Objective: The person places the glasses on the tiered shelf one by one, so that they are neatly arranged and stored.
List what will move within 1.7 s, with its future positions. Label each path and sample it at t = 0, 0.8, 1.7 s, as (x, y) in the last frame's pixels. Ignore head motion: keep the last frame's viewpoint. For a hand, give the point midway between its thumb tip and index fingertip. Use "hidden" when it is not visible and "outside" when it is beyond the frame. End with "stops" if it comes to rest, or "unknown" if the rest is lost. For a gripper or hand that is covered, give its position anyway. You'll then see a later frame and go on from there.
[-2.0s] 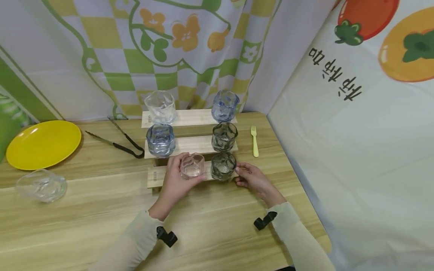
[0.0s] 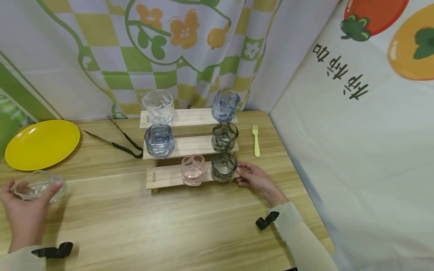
clear glass: (41, 187) (59, 192) (152, 178)
left hand: (42, 181) (70, 182) (160, 176)

